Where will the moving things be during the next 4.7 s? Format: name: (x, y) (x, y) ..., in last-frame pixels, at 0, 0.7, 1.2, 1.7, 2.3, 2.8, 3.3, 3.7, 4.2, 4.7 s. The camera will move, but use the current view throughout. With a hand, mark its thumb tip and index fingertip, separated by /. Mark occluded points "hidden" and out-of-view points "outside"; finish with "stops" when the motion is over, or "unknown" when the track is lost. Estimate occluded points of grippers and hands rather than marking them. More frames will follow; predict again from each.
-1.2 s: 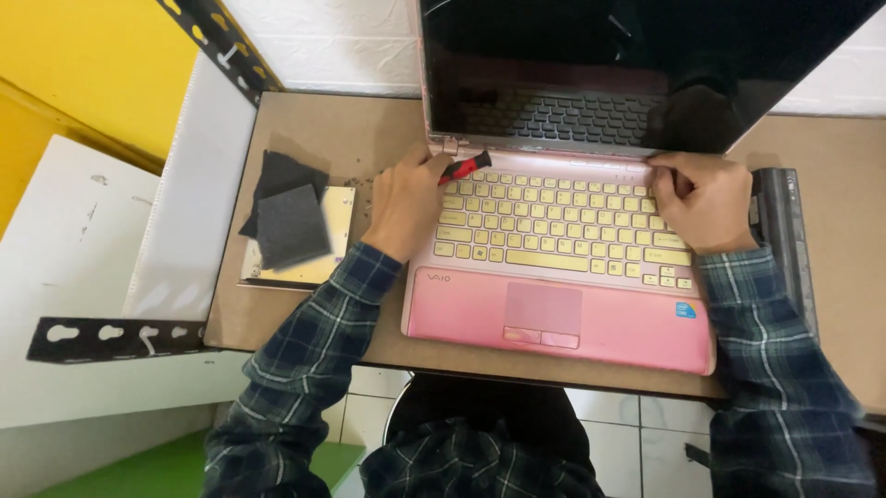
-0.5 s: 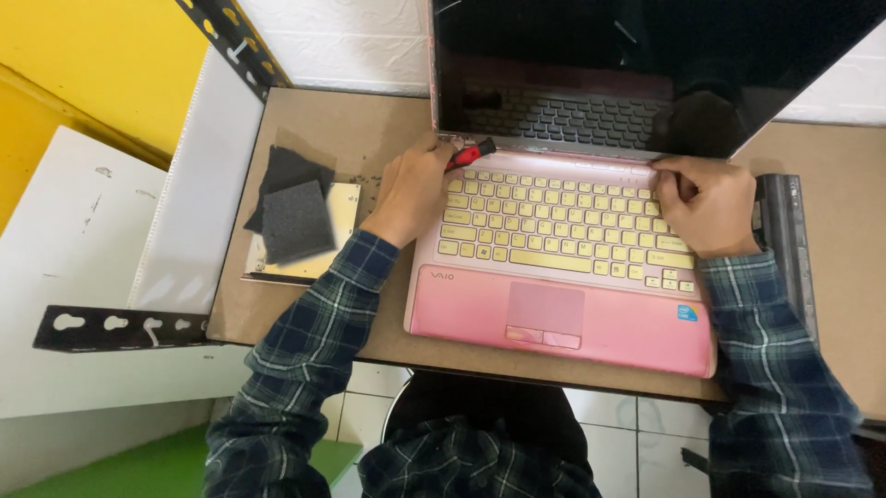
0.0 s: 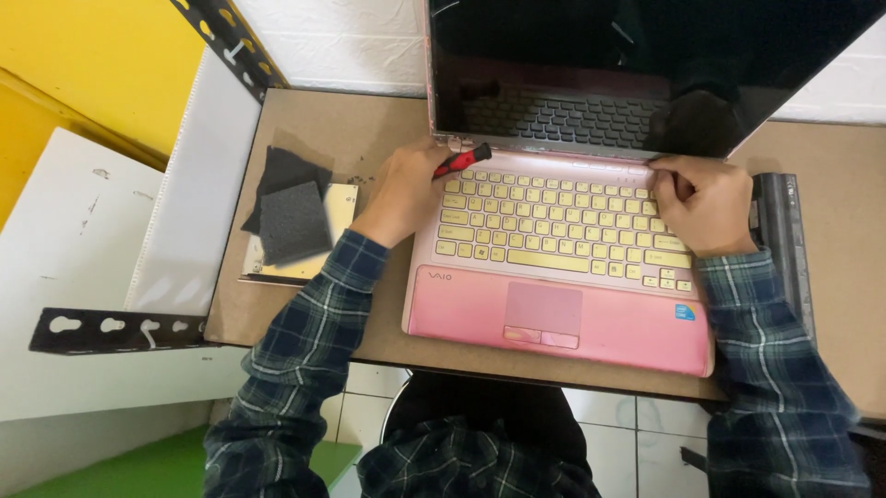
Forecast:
red and black screwdriver: (461, 162) (461, 168) (428, 143) (436, 165) (468, 257) (408, 117) (397, 131) (404, 138) stops
small silver hinge cap: hidden hidden hidden (485, 192) (528, 267) hidden hidden hidden hidden hidden
left hand: (456, 175)/(454, 168) (446, 180)/(450, 172) (442, 158)/(448, 157) (480, 197)/(484, 184) (528, 285)/(528, 258) (424, 140)/(432, 140) (399, 149)/(390, 151) (385, 154)/(389, 151) (381, 152)/(387, 154) (381, 152)/(391, 145)
right hand: (661, 170)/(651, 164) (659, 169)/(651, 164) (658, 169)/(649, 162) (656, 167)/(650, 160) (656, 168)/(649, 162) (660, 168)/(649, 162) (552, 201)/(537, 186) (448, 202)/(444, 178) (452, 200)/(449, 174) (452, 198)/(452, 182)

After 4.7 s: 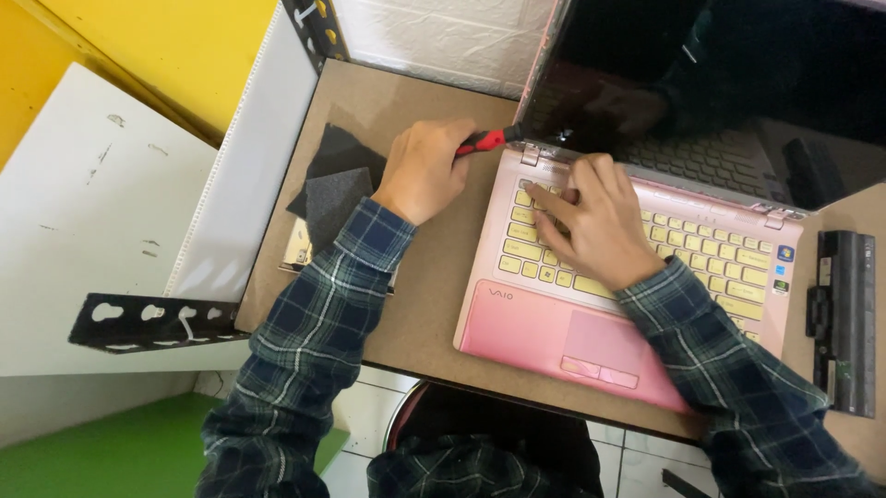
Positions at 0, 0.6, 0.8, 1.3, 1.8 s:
red and black screwdriver: (486, 141) (485, 142) (485, 143) (522, 166) (539, 183)
left hand: (462, 152)/(473, 146) (460, 154)/(469, 150) (463, 155)/(470, 151) (523, 186)/(526, 172) (524, 193)/(535, 181)
right hand: (534, 214)/(532, 196) (534, 215)/(532, 193) (534, 214)/(528, 193) (605, 238)/(594, 213) (627, 241)/(615, 222)

